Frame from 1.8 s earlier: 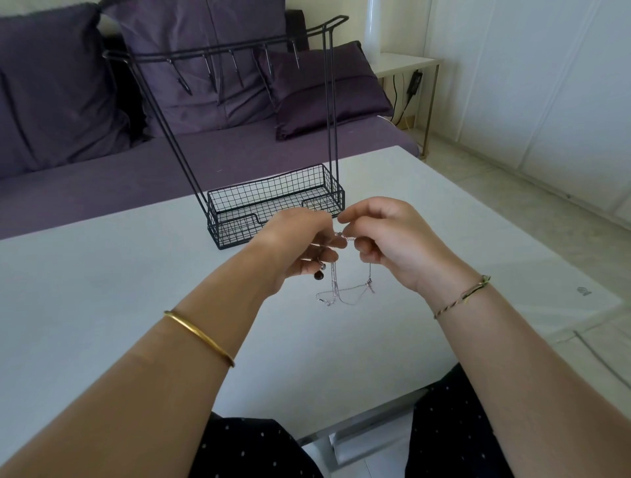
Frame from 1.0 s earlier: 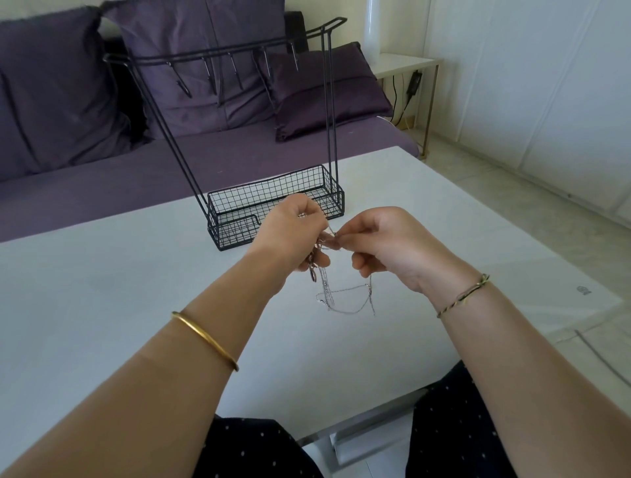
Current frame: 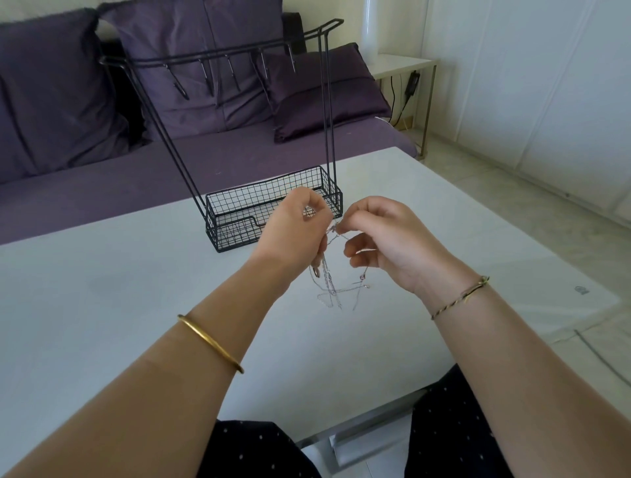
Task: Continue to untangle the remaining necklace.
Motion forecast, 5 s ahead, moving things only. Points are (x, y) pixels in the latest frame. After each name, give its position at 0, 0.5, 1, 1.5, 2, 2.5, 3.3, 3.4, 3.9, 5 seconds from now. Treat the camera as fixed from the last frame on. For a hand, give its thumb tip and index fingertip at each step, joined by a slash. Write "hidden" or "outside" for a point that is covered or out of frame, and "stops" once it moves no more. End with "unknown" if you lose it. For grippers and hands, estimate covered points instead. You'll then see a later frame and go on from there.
tangled thin chain necklaces with pendants: (325, 264) (326, 268) (322, 269) (327, 265) (323, 266) (329, 267) (296, 256) (300, 258) (393, 280) (317, 291)
left hand: (323, 208)/(327, 213) (324, 225)/(325, 226) (314, 216)/(322, 219) (317, 228)/(322, 220) (300, 235)/(324, 228) (330, 246)/(333, 237) (280, 242)/(286, 248) (288, 251)/(284, 255) (291, 263)/(300, 262) (280, 258)/(286, 267)
right hand: (342, 225)/(341, 223) (358, 221)/(355, 216) (348, 233)/(338, 230) (341, 220)/(337, 236) (341, 235)/(337, 235) (340, 223)/(341, 235) (370, 217)/(362, 225) (380, 211)/(369, 221) (375, 195)/(362, 215) (385, 234)/(374, 238)

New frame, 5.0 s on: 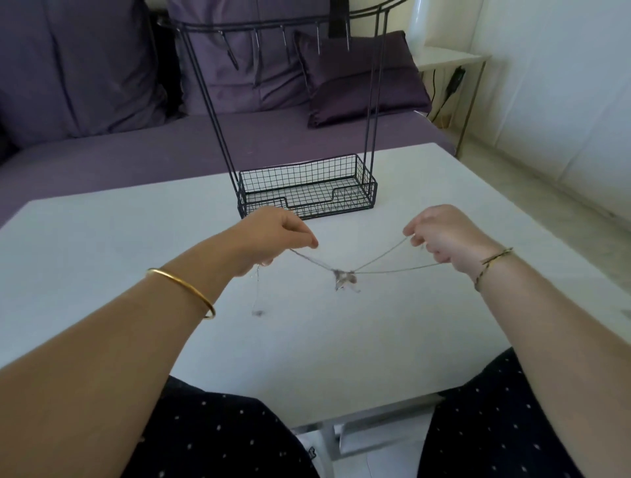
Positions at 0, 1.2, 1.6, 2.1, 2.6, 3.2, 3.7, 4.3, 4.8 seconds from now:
tangled thin chain necklaces with pendants: (344, 278) (389, 283) (353, 277) (343, 269) (332, 259) (328, 249) (332, 250) (332, 248) (339, 246)
left hand: (311, 240)/(317, 250) (276, 251)/(286, 249) (268, 240)/(268, 238) (342, 264)/(339, 254) (332, 245)/(332, 245) (320, 222)/(327, 228) (326, 221)/(332, 228) (329, 217)/(333, 222) (326, 220)/(327, 220)
right hand: (420, 229)/(408, 232) (361, 266)/(365, 269) (352, 263)/(358, 266) (336, 243)/(338, 244) (351, 233)/(351, 232) (341, 228)/(341, 230) (338, 222)/(341, 232) (351, 221)/(356, 232) (354, 223)/(350, 233)

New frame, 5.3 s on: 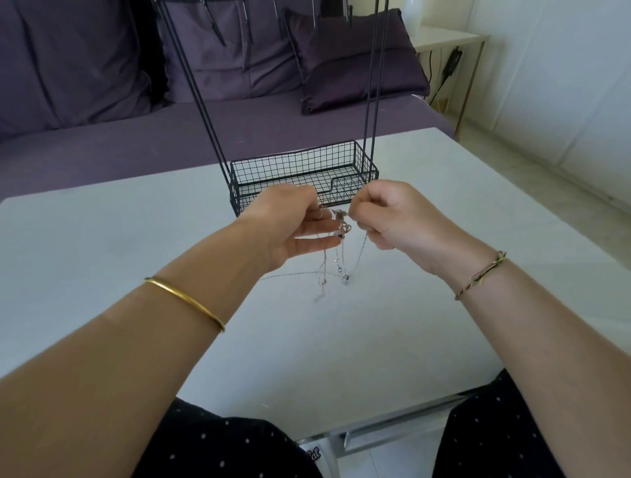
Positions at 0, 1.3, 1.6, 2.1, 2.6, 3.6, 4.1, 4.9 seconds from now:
tangled thin chain necklaces with pendants: (341, 237) (344, 241) (338, 227) (314, 217) (309, 211) (336, 240) (339, 241) (342, 243)
left hand: (315, 212)/(322, 209) (355, 224)/(349, 216) (336, 200)/(330, 204) (282, 176)/(283, 175) (286, 180)/(292, 183) (330, 214)/(335, 222) (335, 213)/(338, 229) (333, 209)/(339, 228)
right hand: (358, 213)/(356, 217) (347, 207)/(345, 209) (353, 212)/(348, 208) (369, 224)/(364, 232) (362, 210)/(355, 235) (353, 219)/(342, 217) (343, 217)/(344, 224) (354, 215)/(351, 219)

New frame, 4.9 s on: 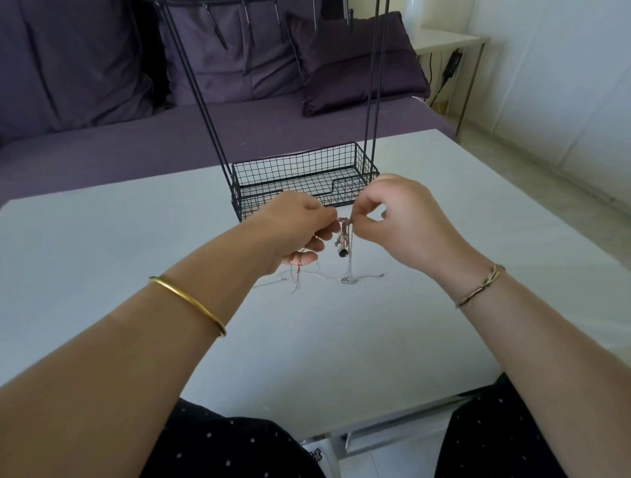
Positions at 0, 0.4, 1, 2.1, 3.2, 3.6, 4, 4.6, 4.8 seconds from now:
left hand: (334, 210)/(340, 229) (341, 215)/(345, 221) (348, 214)/(345, 209) (338, 208)/(340, 206) (337, 209)/(339, 210) (344, 218)/(335, 228) (335, 215)/(333, 209) (325, 216)/(329, 212) (329, 209)/(334, 205)
right hand: (355, 216)/(352, 220) (358, 214)/(354, 222) (357, 207)/(355, 211) (345, 213)/(344, 214) (353, 216)/(349, 213) (353, 213)/(352, 205) (357, 216)/(357, 203) (354, 211)/(362, 203) (350, 219)/(354, 207)

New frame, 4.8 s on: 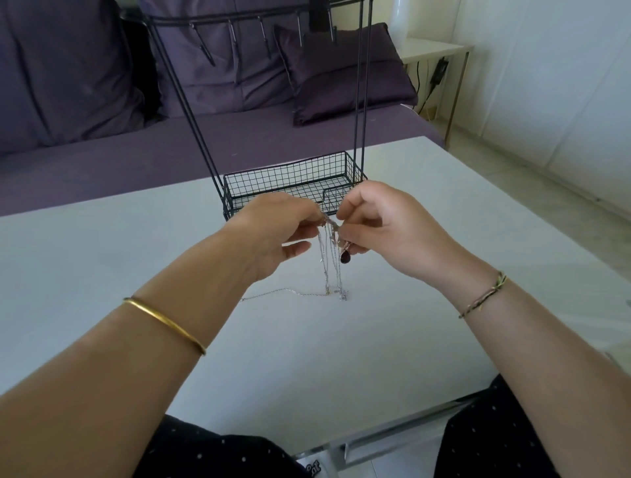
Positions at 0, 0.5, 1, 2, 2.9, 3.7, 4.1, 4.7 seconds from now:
tangled thin chain necklaces with pendants: (333, 248) (336, 242) (337, 241) (337, 240) (350, 238) (346, 231) (346, 230) (349, 239)
left hand: (319, 220)/(323, 216) (321, 221)/(324, 227) (318, 221)/(331, 217) (286, 246)/(295, 241) (288, 191)/(302, 222) (263, 193)/(299, 214) (265, 175)/(294, 230) (266, 188)/(292, 252)
right hand: (340, 228)/(343, 218) (361, 210)/(358, 203) (372, 221)/(344, 217) (377, 207)/(378, 215) (375, 209)/(373, 211) (367, 212)/(367, 217) (369, 222)/(372, 226) (397, 199)/(391, 203)

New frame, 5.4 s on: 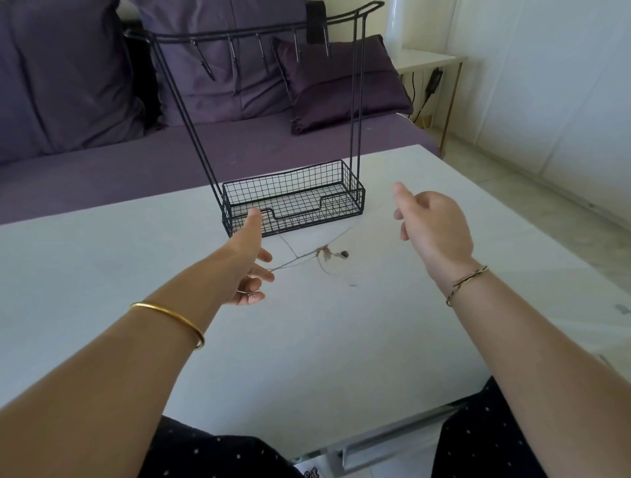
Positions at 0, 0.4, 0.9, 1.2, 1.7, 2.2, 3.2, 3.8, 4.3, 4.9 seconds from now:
tangled thin chain necklaces with pendants: (323, 254) (330, 289) (352, 277) (349, 274) (338, 261) (344, 252) (352, 251) stops
left hand: (261, 207)/(277, 262) (271, 275)/(266, 281) (358, 287)/(354, 277) (353, 265)/(348, 264) (332, 247)/(344, 241) (344, 235)/(346, 225) (337, 225)/(351, 230) (345, 230)/(349, 237) (344, 221)/(348, 232) (346, 221)/(353, 224)
right hand: (401, 182)/(404, 219) (386, 199)/(376, 229) (380, 198)/(363, 225) (403, 204)/(397, 224) (385, 271)/(383, 282) (353, 241)/(348, 242) (368, 227)/(362, 229) (372, 230)/(364, 224) (355, 226)/(354, 228) (356, 225)/(356, 230)

